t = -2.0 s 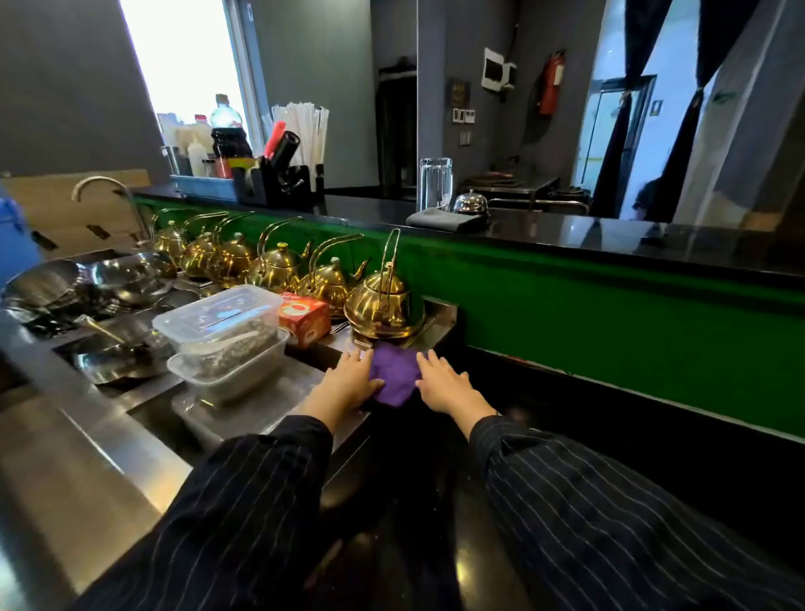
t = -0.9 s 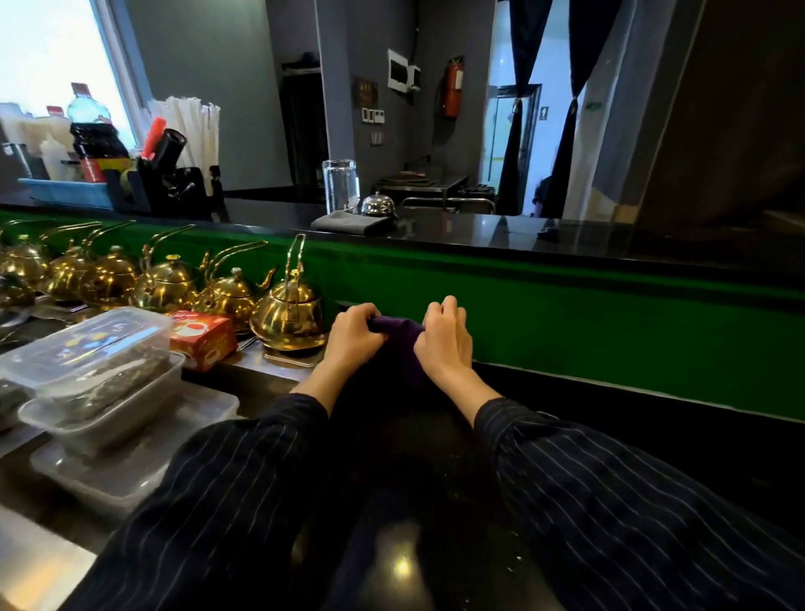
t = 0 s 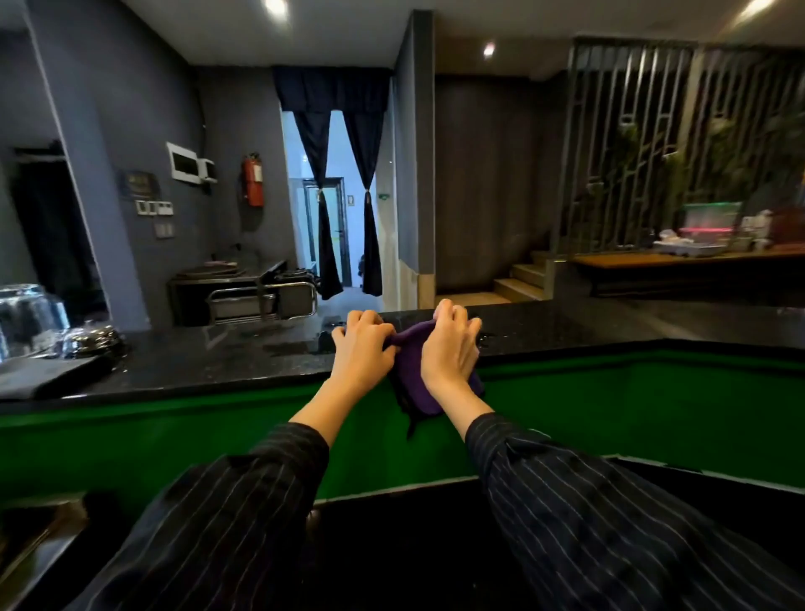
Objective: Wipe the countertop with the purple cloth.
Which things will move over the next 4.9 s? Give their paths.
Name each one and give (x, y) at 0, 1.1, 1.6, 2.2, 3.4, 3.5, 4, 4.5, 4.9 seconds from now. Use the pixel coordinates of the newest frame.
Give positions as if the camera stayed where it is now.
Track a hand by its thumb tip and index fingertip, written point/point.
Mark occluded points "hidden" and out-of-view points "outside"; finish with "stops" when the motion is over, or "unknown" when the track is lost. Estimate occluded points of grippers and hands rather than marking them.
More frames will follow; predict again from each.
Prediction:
purple cloth: (425, 368) (482, 337) (476, 324) (485, 320) (421, 311) (418, 311) (378, 314) (349, 317) (302, 323)
left hand: (396, 343)/(392, 338) (424, 333)/(426, 314) (415, 369)/(430, 337) (415, 371)/(430, 345) (407, 371)/(428, 343) (406, 373)/(427, 342) (310, 384)/(339, 353) (294, 373)/(305, 321) (266, 387)/(258, 349)
right hand: (449, 325)/(440, 318) (443, 335)/(457, 321) (456, 331)/(458, 319) (465, 332)/(456, 322) (402, 317)/(406, 309) (406, 317)/(406, 320) (375, 308)/(379, 320) (351, 312)/(360, 330) (294, 328)/(307, 317)

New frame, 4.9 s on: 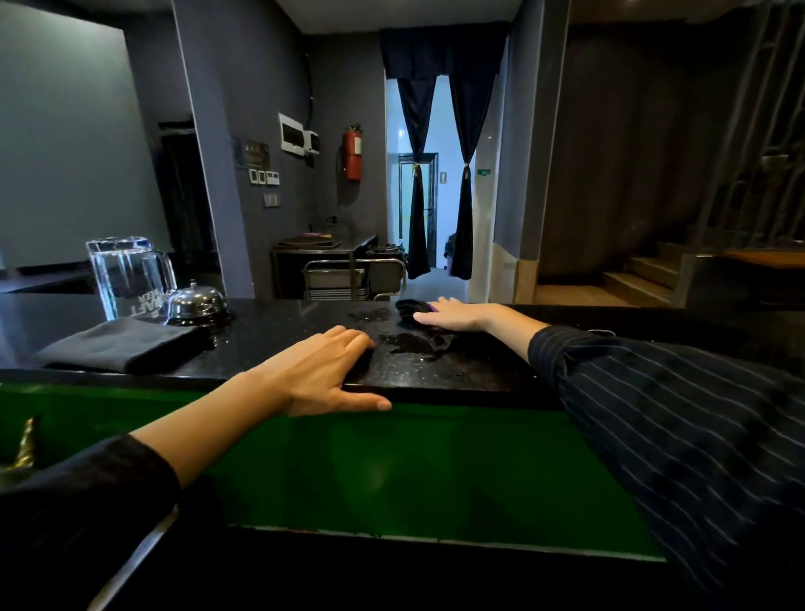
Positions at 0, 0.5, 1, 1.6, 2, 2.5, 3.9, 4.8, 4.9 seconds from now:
purple cloth: (421, 310) (437, 306) (372, 329) (383, 327) (569, 316) (499, 349) (449, 330) (347, 347) (361, 354)
left hand: (390, 403)/(374, 342) (389, 405)/(366, 355) (384, 409)/(371, 343) (388, 395)/(350, 372) (387, 435)/(388, 350) (381, 447)/(390, 354) (305, 435)/(302, 351) (279, 435)/(290, 354) (275, 436)/(288, 351)
right hand: (413, 316)/(426, 303) (433, 303)/(446, 320) (363, 326)/(372, 309) (381, 327)/(387, 339) (577, 292)/(578, 307) (440, 344)/(460, 339) (403, 332)/(414, 318) (301, 361)/(311, 339) (324, 365)/(330, 347)

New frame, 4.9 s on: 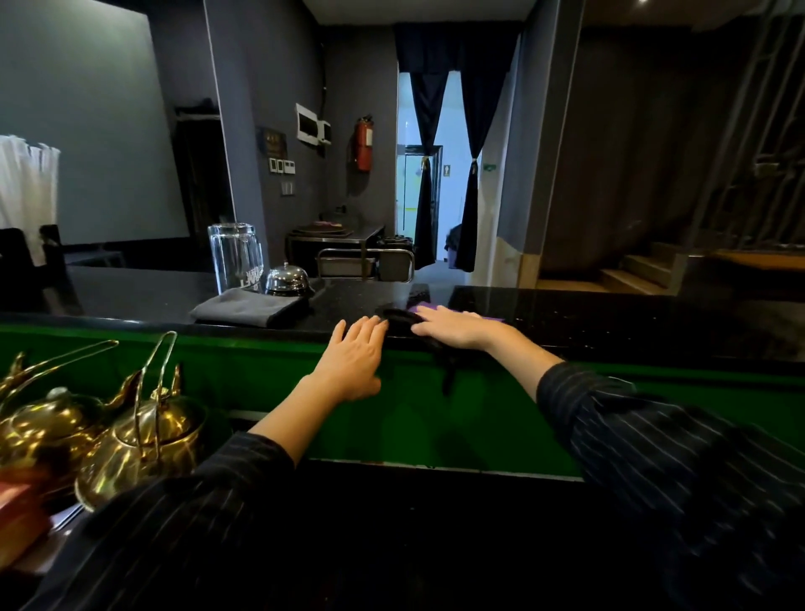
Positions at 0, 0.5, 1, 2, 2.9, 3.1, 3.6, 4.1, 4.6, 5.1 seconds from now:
purple cloth: (438, 319) (439, 325) (454, 311) (454, 296) (598, 326) (693, 327) (680, 332) (696, 330) (712, 310) (601, 303)
left hand: (379, 376)/(384, 315) (372, 380)/(377, 337) (406, 319)/(387, 304) (409, 335)/(384, 311) (554, 329)/(541, 308) (599, 355)/(577, 325) (628, 336)/(590, 324) (637, 347)/(605, 322) (620, 330)/(611, 319) (618, 327)/(612, 318)
right hand: (414, 326)/(410, 314) (401, 334)/(394, 319) (418, 317)/(417, 303) (417, 298)/(427, 288) (557, 324)/(550, 315) (650, 321)/(646, 314) (655, 333)/(637, 321) (661, 333)/(643, 317) (672, 307)/(668, 301) (588, 311)/(577, 301)

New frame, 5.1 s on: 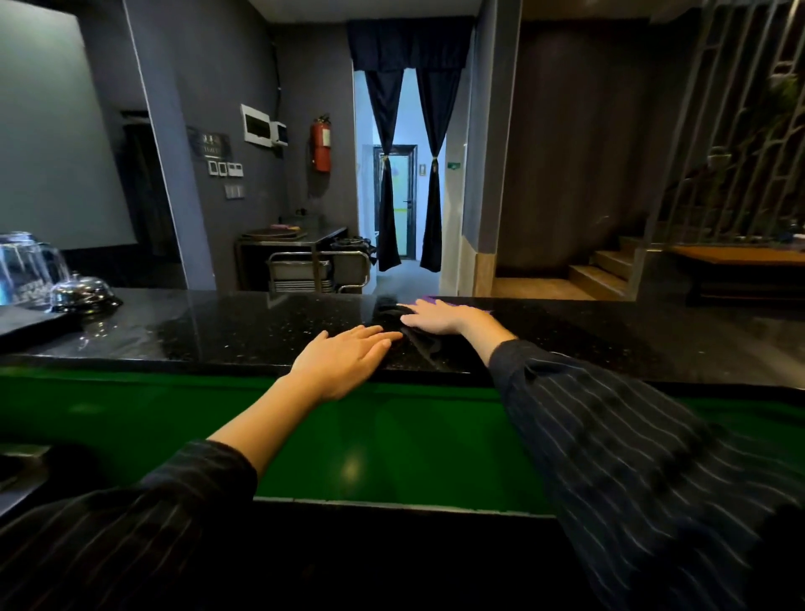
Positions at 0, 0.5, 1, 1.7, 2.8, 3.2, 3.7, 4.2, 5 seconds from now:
purple cloth: (425, 310) (455, 318) (458, 334) (276, 335) (323, 310) (344, 297) (215, 315) (200, 324) (317, 341)
left hand: (387, 340)/(401, 328) (317, 345)/(330, 330) (226, 353)/(246, 339) (203, 358)/(219, 342) (162, 354)/(191, 332) (135, 355)/(193, 325) (148, 372)/(170, 348) (93, 390)/(118, 335) (142, 422)/(168, 340)
right hand: (401, 320)/(407, 308) (407, 318)/(432, 304) (410, 331)/(428, 318) (224, 341)/(246, 334) (287, 316)/(314, 304) (321, 295)/(343, 289) (165, 328)/(195, 315) (149, 326)/(183, 312) (266, 341)/(289, 328)

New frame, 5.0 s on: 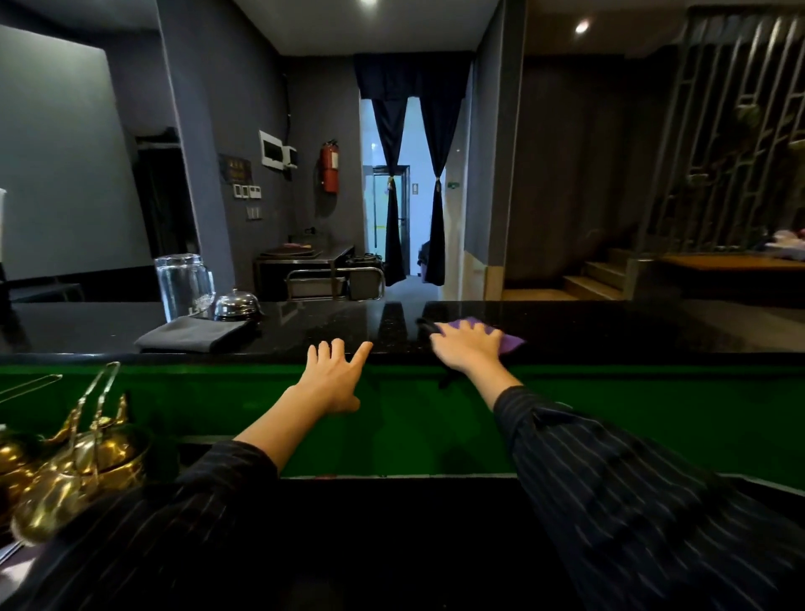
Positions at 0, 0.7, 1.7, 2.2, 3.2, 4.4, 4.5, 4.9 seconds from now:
purple cloth: (474, 335) (672, 331) (537, 315) (568, 347) (509, 437) (142, 560) (132, 560) (122, 589)
left hand: (356, 402)/(363, 337) (546, 384)/(540, 336) (534, 331)/(512, 313) (525, 331)/(524, 340) (519, 397)/(529, 395) (90, 545)/(142, 518) (111, 585)/(134, 550) (93, 608)/(88, 584)
right hand: (438, 336)/(440, 327) (631, 327)/(631, 320) (505, 322)/(502, 309) (557, 372)/(530, 329) (540, 469)/(537, 398) (148, 533)/(148, 518) (142, 525)/(151, 502) (150, 560)/(131, 526)

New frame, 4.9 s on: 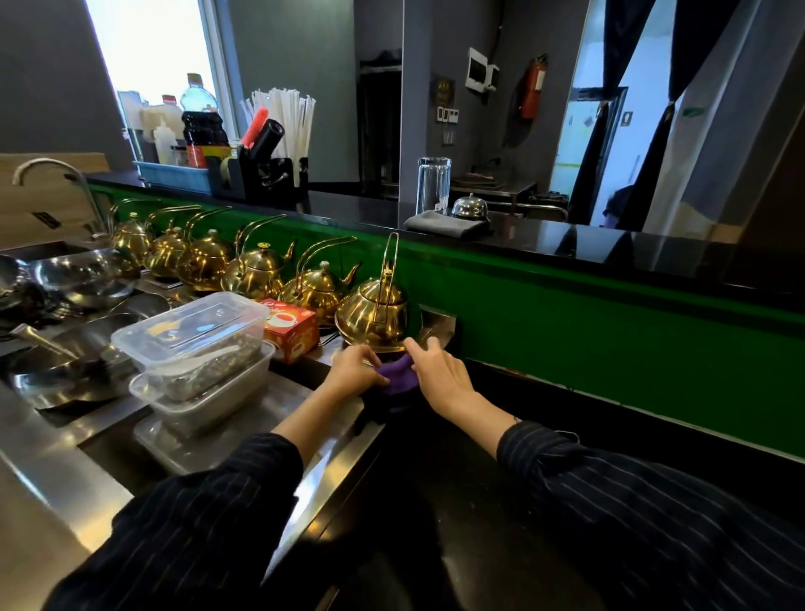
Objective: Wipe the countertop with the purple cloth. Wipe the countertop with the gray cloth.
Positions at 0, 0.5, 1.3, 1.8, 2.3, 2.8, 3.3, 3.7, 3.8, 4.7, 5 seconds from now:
gray cloth: (445, 224) (445, 224) (455, 232) (450, 232) (521, 239) (738, 261) outside outside outside outside outside
left hand: (387, 380)/(382, 367) (401, 393)/(400, 380) (446, 243)/(444, 220) (429, 244)/(444, 217) (502, 216)/(498, 221) (772, 206)/(752, 223) outside outside outside outside outside
right hand: (417, 367)/(408, 342) (409, 373)/(400, 357) (464, 251)/(475, 221) (457, 239)/(456, 221) (564, 216)/(562, 221) (804, 256)/outside outside outside outside outside outside

